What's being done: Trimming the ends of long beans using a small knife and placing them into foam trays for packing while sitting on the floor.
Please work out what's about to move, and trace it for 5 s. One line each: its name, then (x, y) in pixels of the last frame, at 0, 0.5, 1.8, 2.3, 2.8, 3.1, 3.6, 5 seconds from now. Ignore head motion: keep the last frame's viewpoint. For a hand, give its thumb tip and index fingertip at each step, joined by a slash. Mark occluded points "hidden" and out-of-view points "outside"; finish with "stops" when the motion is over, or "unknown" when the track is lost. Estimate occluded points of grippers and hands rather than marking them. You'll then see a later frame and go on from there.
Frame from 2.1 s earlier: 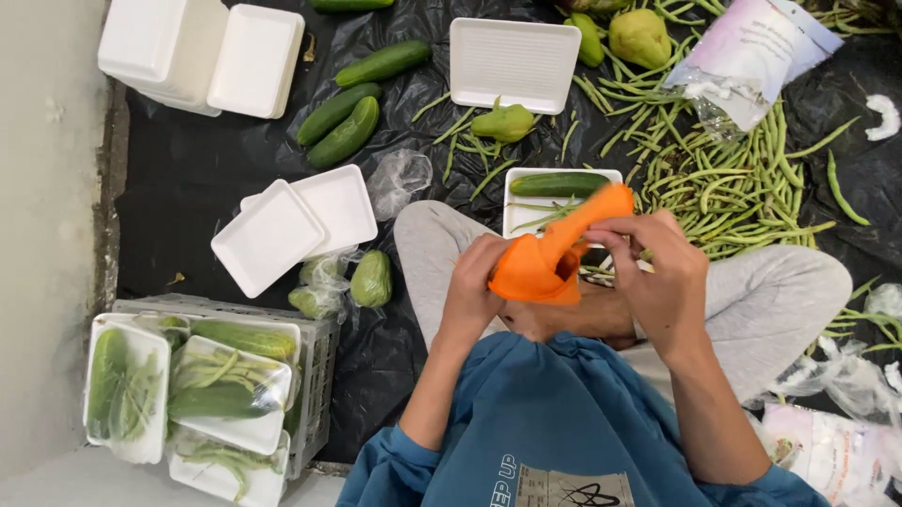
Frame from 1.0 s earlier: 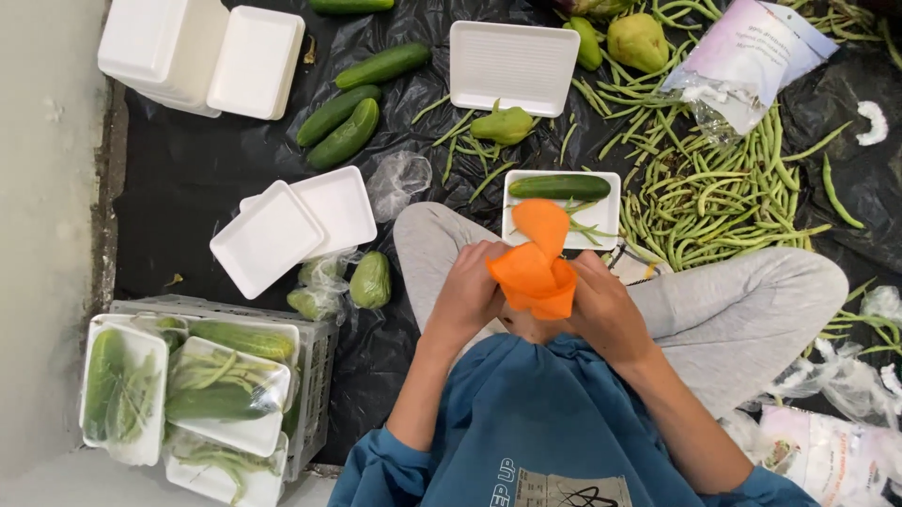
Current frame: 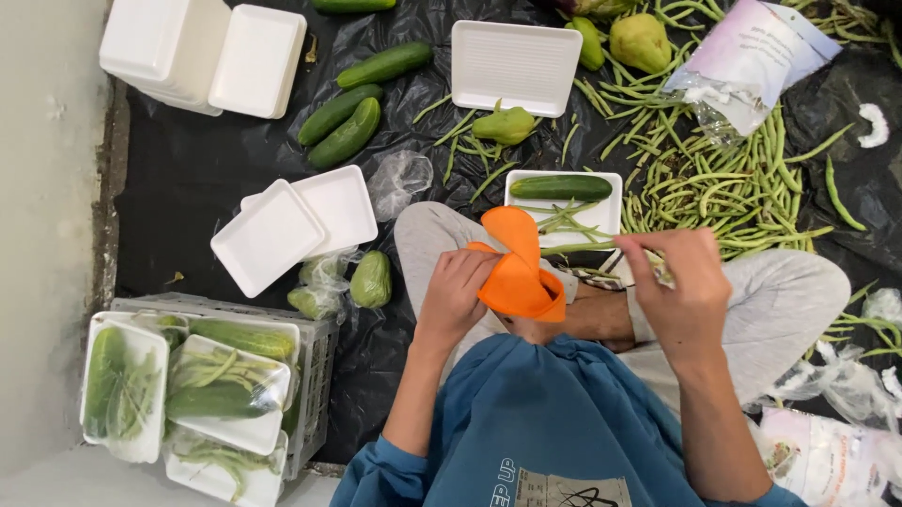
orange cloth: (519, 273) (543, 293) (455, 264) (522, 252) (534, 256) (546, 247) (561, 257) (533, 253)
single green bean: (581, 248) hidden hidden hidden hidden (564, 240) (593, 242) hidden
left hand: (497, 274)/(506, 256) (539, 280)/(548, 245) (457, 263)/(431, 244) (510, 272)/(532, 267) (544, 273)/(532, 254) (547, 265)/(535, 262) (551, 259)/(546, 262) (477, 249)/(517, 224)
right hand: (620, 239)/(626, 241) (546, 279)/(553, 276) (532, 244)/(535, 246) (529, 258)/(527, 241) (554, 255)/(544, 245) (562, 250)/(557, 241) (600, 246)/(594, 243) (544, 258)/(545, 253)

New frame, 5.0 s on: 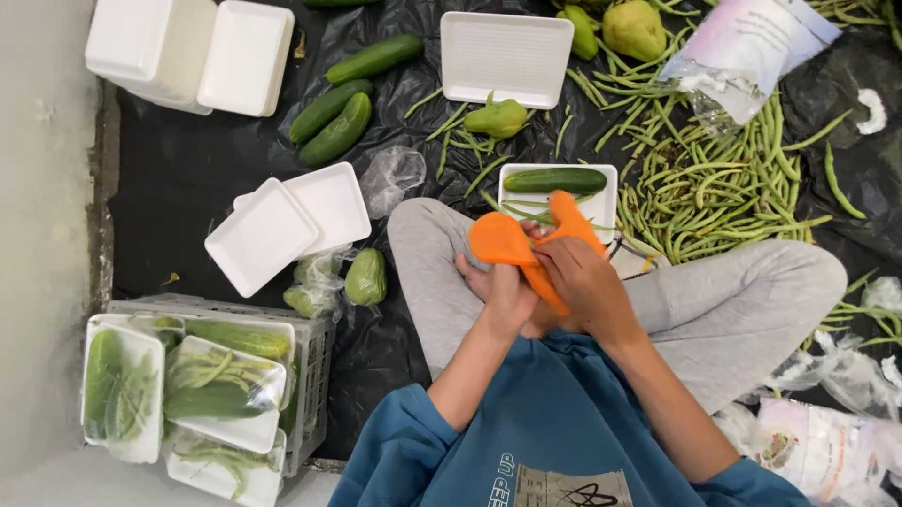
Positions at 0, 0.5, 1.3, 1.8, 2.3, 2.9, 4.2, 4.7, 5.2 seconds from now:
orange cloth: (527, 251) (474, 225) (574, 293) (554, 271) (521, 219) (516, 216) (603, 285) (565, 279) (584, 278)
single green bean: hidden (531, 247) (567, 240) (559, 223) (540, 181) (507, 205) hidden hidden (606, 230)
left hand: (471, 248)/(510, 222) (453, 199)/(466, 190) (572, 256)/(561, 259) (527, 236)/(532, 237) (468, 219)/(502, 201) (502, 232)/(484, 224) (565, 264)/(593, 267) (582, 277)/(572, 250) (562, 276)/(577, 247)
right hand: (536, 257)/(537, 252) (580, 280)/(578, 271) (575, 234)/(575, 230) (599, 219)/(602, 222) (551, 236)/(561, 237) (537, 256)/(538, 250) (577, 279)/(579, 243) (582, 245)/(571, 250) (623, 227)/(620, 230)

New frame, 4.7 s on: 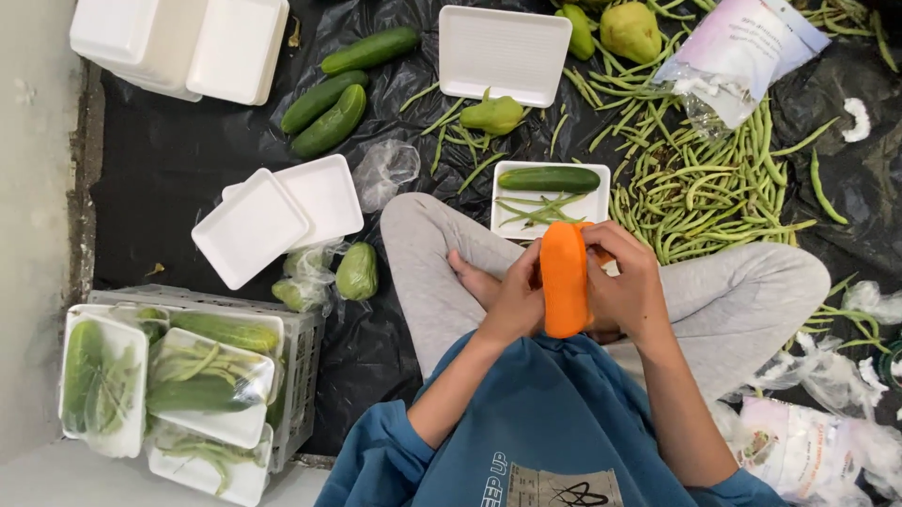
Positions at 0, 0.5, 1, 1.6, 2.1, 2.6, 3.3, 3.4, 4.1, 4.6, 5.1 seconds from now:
orange cloth: (564, 279) (581, 278) (539, 249) (528, 220) (451, 195) (525, 237) (532, 238) (531, 237) (508, 202) (495, 209) (450, 215)
single green bean: hidden (607, 231) (631, 214) (552, 236) (579, 241) (567, 219) (550, 187) (546, 184) (518, 169) (518, 223) (555, 206)
left hand: (581, 278)/(571, 250) (560, 276)/(576, 247) (519, 258)/(526, 229) (519, 213)/(515, 205) (414, 211)/(434, 187) (523, 233)/(520, 214) (540, 238)/(531, 227) (539, 230)/(529, 230) (492, 187)/(506, 184) (478, 193)/(477, 182) (412, 202)/(436, 202)
right hand: (582, 245)/(571, 250) (624, 228)/(622, 232) (661, 222)/(678, 221) (564, 252)/(565, 250) (624, 227)/(625, 216) (542, 222)/(539, 214) (561, 167)/(556, 174) (565, 158)/(559, 167) (523, 220)/(529, 212) (536, 243)/(536, 231) (601, 220)/(599, 208)

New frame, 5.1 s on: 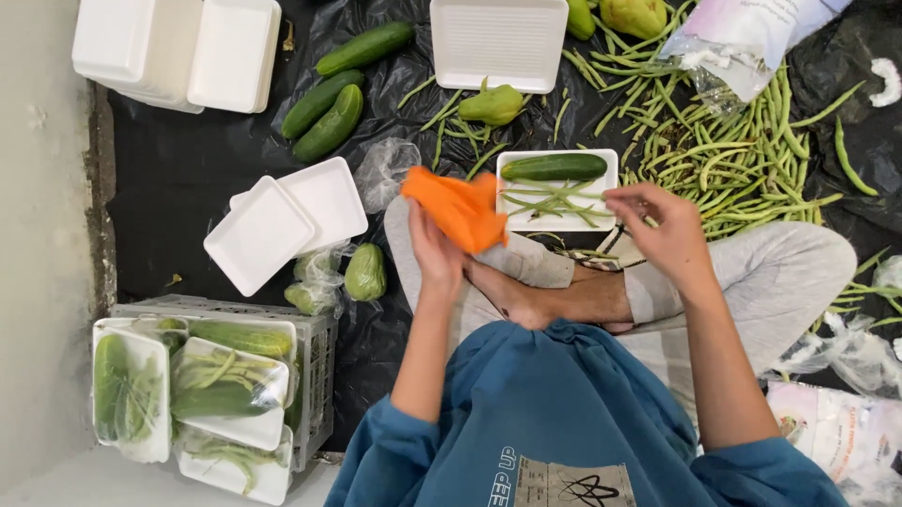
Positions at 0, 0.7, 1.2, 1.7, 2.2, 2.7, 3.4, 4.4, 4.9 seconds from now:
orange cloth: (457, 208) (542, 288) stops
bunch of green beans: (458, 127) (458, 127) (458, 127) (458, 127) (458, 127) (464, 131) (477, 140) (482, 142) (485, 152)
left hand: (413, 199)/(440, 197) (530, 212)/(522, 211) (528, 190)/(544, 174) (587, 222)/(579, 168) (472, 175)/(478, 170) (455, 140)/(440, 110) (479, 156)/(469, 152) (486, 169)/(484, 164) (494, 176)/(479, 156)
right hand: (609, 207)/(606, 194) (598, 194)/(601, 176) (575, 194)/(568, 163) (602, 183)/(559, 172) (508, 198)/(507, 189) (491, 166)/(478, 133) (489, 148)/(488, 136) (515, 156)/(480, 133) (503, 150)/(485, 139)

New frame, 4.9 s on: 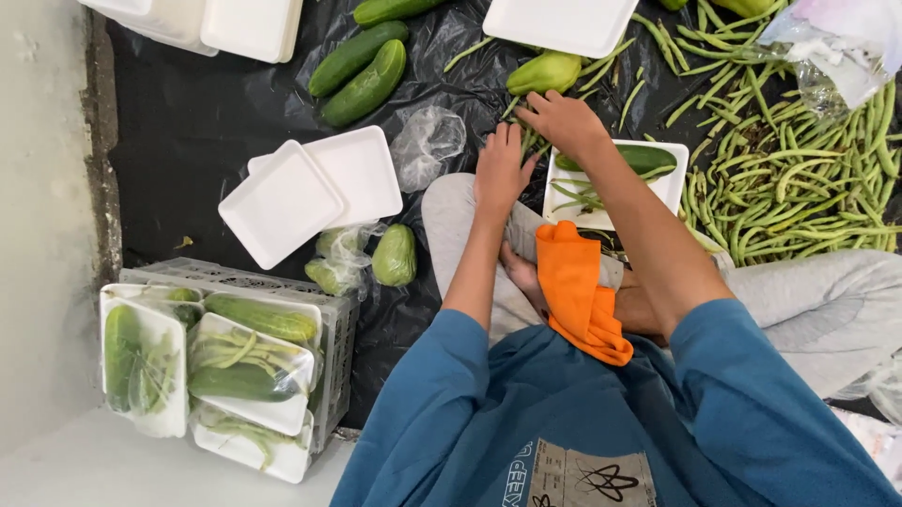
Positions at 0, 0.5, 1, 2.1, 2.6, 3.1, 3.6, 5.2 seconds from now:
orange cloth: (579, 293) (579, 293) (579, 293) (589, 287) (577, 259) (587, 245) (583, 221) (570, 240)
bunch of green beans: (530, 132) (531, 127) (533, 129) (734, 204) (759, 263) (701, 237) (668, 260) (635, 297)
left hand: (533, 158)/(519, 132) (527, 149)/(527, 127) (532, 137)/(529, 120) (581, 249)/(570, 221) (565, 247)/(551, 231) (571, 259)/(564, 226) (588, 261)/(582, 223) (543, 236)/(538, 232)
right hand: (546, 124)/(527, 109) (548, 116)/(538, 109) (555, 111)/(547, 109) (717, 194)/(701, 207) (757, 237)/(731, 249) (665, 250)/(638, 234) (600, 256)/(611, 259) (605, 290)/(609, 303)

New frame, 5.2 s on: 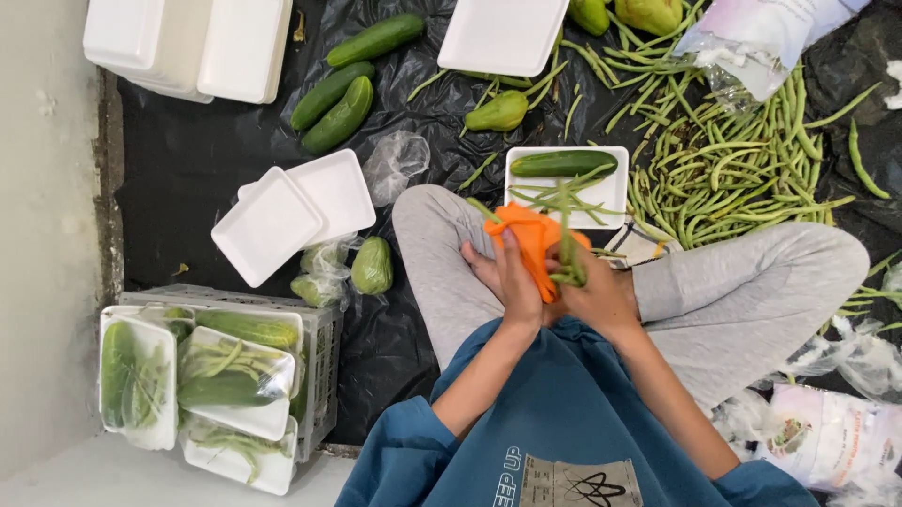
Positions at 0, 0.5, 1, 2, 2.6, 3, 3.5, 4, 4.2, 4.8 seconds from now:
orange cloth: (533, 242) (538, 230) (523, 225) (445, 212) (564, 308) (571, 298) (553, 314) (523, 277) (543, 273) (523, 281)
bunch of green beans: (564, 253) (545, 265) (524, 268) (636, 250) (588, 242) (625, 222) (706, 196) (610, 254) (563, 257) (564, 282)
left hand: (499, 229)/(490, 221) (506, 239)/(476, 233) (497, 233)/(484, 222) (429, 230)/(419, 210) (572, 274)/(578, 258) (575, 282)/(573, 268) (553, 292)/(556, 284) (570, 298)/(580, 282) (605, 286)/(615, 267) (592, 294)/(603, 265)
right hand: (552, 265)/(557, 277) (557, 294)/(550, 259) (556, 298)/(542, 261) (616, 277)/(627, 262) (590, 280)/(600, 289) (605, 250)/(606, 268) (675, 207)/(672, 220) (586, 269)/(580, 257) (548, 271)/(548, 276) (550, 288)/(567, 313)

